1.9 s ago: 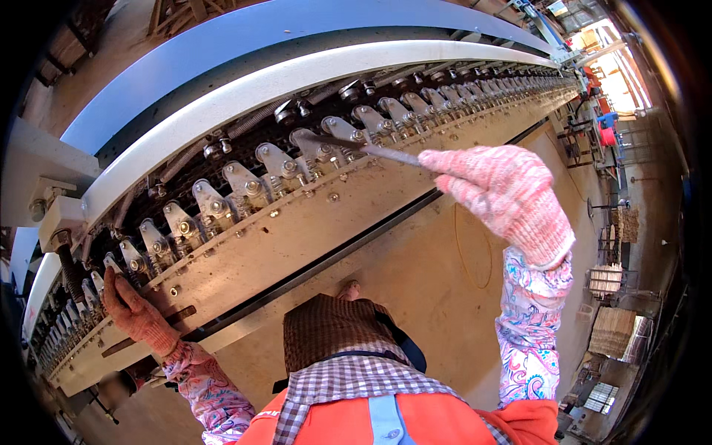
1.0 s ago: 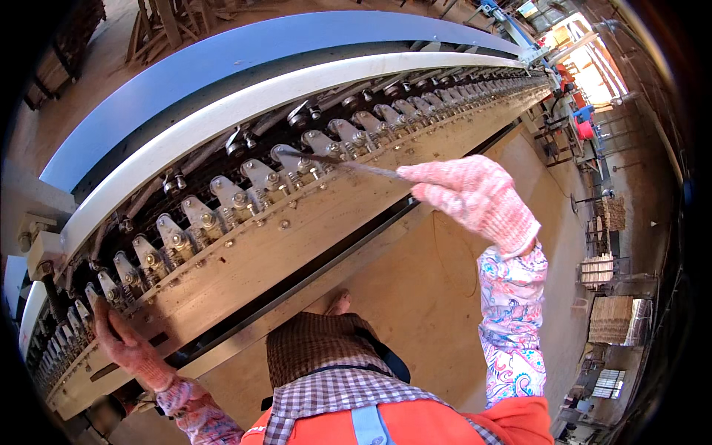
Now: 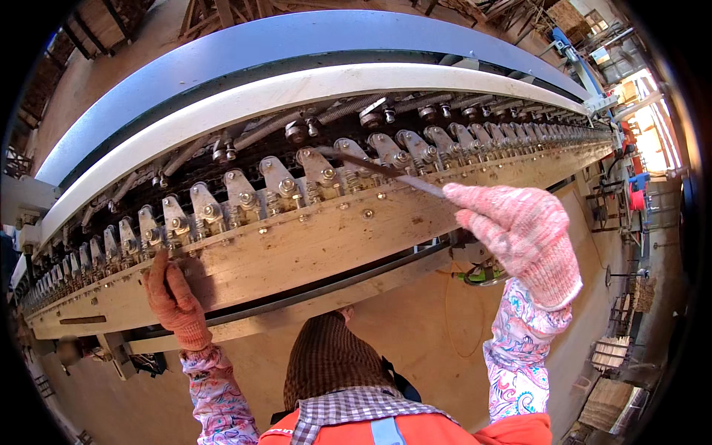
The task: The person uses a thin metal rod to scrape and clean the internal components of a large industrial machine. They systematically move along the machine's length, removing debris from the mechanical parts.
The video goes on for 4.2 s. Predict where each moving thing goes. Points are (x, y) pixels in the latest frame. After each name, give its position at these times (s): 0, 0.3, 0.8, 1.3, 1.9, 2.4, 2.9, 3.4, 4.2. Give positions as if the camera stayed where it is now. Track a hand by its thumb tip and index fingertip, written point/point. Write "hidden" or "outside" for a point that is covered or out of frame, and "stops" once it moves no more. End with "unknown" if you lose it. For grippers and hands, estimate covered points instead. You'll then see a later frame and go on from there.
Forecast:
thin flat metal scraping rod: (392, 172) (382, 152) (474, 138) (464, 139) (477, 153) (467, 135) (468, 114) (453, 118) (471, 156)
left hand: (169, 274)/(161, 253) (167, 270)/(160, 252) (163, 270)/(154, 253) (152, 264)/(147, 249) (152, 251)/(148, 240) (157, 262)/(142, 252) (160, 262)/(150, 248) (155, 262)/(144, 252) (156, 265)/(145, 253)
right hand: (469, 218)/(460, 192) (442, 185)/(432, 165) (529, 177)/(524, 155) (505, 170)/(496, 154) (507, 175)/(497, 164) (498, 148)/(488, 135) (504, 119)/(491, 112) (500, 121)/(493, 127) (526, 177)/(515, 164)

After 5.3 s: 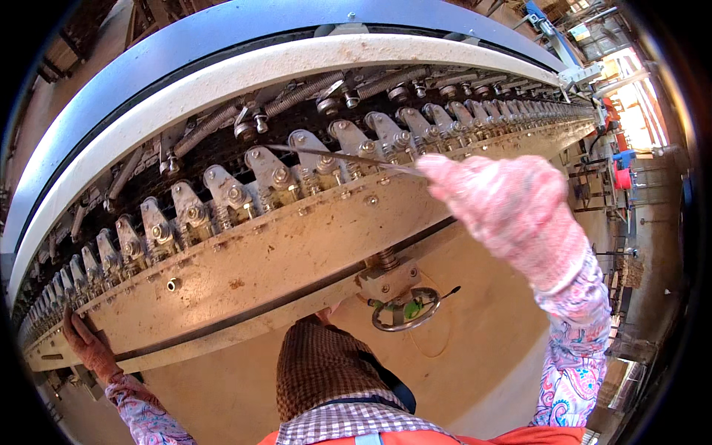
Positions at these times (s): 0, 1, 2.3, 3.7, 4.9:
thin flat metal scraping rod: (356, 159) (389, 123) (542, 240) (523, 120) (493, 102)
left hand: (74, 320)/(69, 308) (76, 321)/(71, 311) (131, 317)/(104, 296) (471, 163)/(464, 147) (476, 166)/(473, 147)
right hand: (455, 190)/(437, 164) (474, 145)/(449, 115) (540, 301)/(536, 290) (563, 151)/(555, 133) (531, 117)/(521, 104)

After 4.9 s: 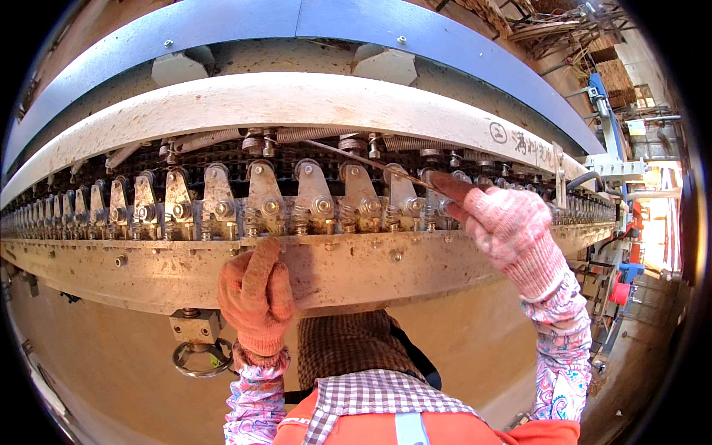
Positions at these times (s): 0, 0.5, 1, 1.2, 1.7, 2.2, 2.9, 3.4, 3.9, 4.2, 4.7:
thin flat metal scraping rod: (384, 167) (390, 202) (369, 182) (409, 181) (474, 180) (486, 183) (458, 184) (455, 188) (420, 180) hidden hidden
left hand: (274, 266)/(270, 241) (270, 264)/(266, 238) (269, 265)/(264, 238) (265, 268)/(261, 242) (253, 258)/(250, 230) (244, 238)/(239, 211) (208, 261)/(196, 236) (211, 258)/(199, 232) (231, 254)/(219, 242) (245, 243)/(224, 222) (285, 258)/(268, 234)
right hand: (459, 210)/(446, 182) (493, 227)/(472, 198) (462, 224)/(442, 182) (531, 259)/(512, 220) (536, 231)/(528, 205) (502, 212)/(508, 203) (473, 195)/(497, 205) (477, 207)/(464, 190) (463, 225)/(455, 204) (460, 211)/(458, 197) (459, 198)/(459, 179)

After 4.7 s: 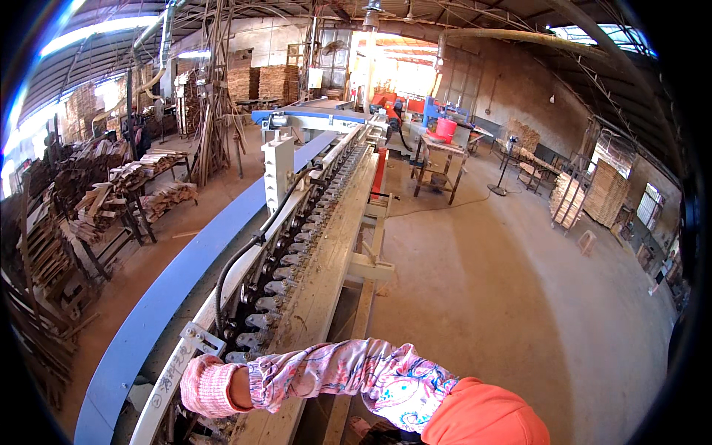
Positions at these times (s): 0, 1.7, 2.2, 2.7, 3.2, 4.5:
thin flat metal scraping rod: hidden (167, 426) (182, 428) (177, 426) (195, 401) (214, 371)
right hand: (216, 403)/(207, 394) (180, 410)/(183, 404) (198, 414)/(193, 407) (192, 408)/(189, 399) (223, 386)/(220, 378) (251, 348)/(244, 343)

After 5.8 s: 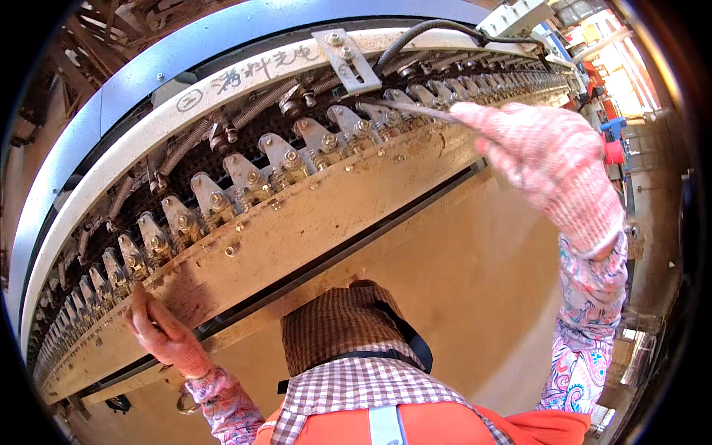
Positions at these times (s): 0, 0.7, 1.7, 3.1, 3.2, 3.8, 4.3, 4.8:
thin flat metal scraping rod: (409, 108) (336, 133) (312, 125) (325, 114) (320, 131) (417, 98) (478, 96) (481, 102)
left hand: (153, 301)/(142, 284) (239, 252)/(227, 234) (253, 268)/(239, 246) (241, 270)/(237, 252) (240, 272)/(232, 251) (236, 264)/(234, 245) (314, 209)/(319, 183) (308, 213)/(310, 190)
right hand: (493, 140)/(467, 111) (435, 152)/(403, 119) (424, 141)/(390, 106) (420, 136)/(388, 104) (422, 158)/(396, 122) (490, 124)/(470, 101) (522, 118)/(507, 103) (535, 117)/(521, 98)

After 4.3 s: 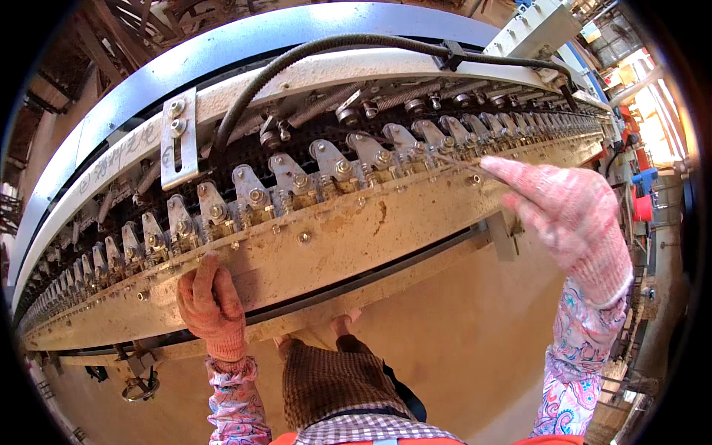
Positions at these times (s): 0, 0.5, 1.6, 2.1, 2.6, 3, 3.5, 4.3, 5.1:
thin flat metal scraping rod: (428, 152) (445, 159) (374, 96) (372, 68) (387, 88) (424, 129) (446, 109) (489, 109) (539, 128)
left hand: (219, 273)/(211, 254) (216, 275)/(209, 257) (225, 285)/(219, 267) (225, 289)/(214, 270) (220, 291)/(213, 271) (220, 288)/(211, 269) (211, 281)/(206, 260) (313, 272)/(309, 248) (419, 206)/(432, 182)
right hand: (504, 191)/(477, 165) (535, 187)/(513, 155) (459, 75)/(429, 63) (420, 49)/(400, 47) (477, 81)/(451, 70) (535, 126)/(501, 101) (533, 129)/(494, 99) (558, 126)/(539, 115) (577, 149)/(566, 129)

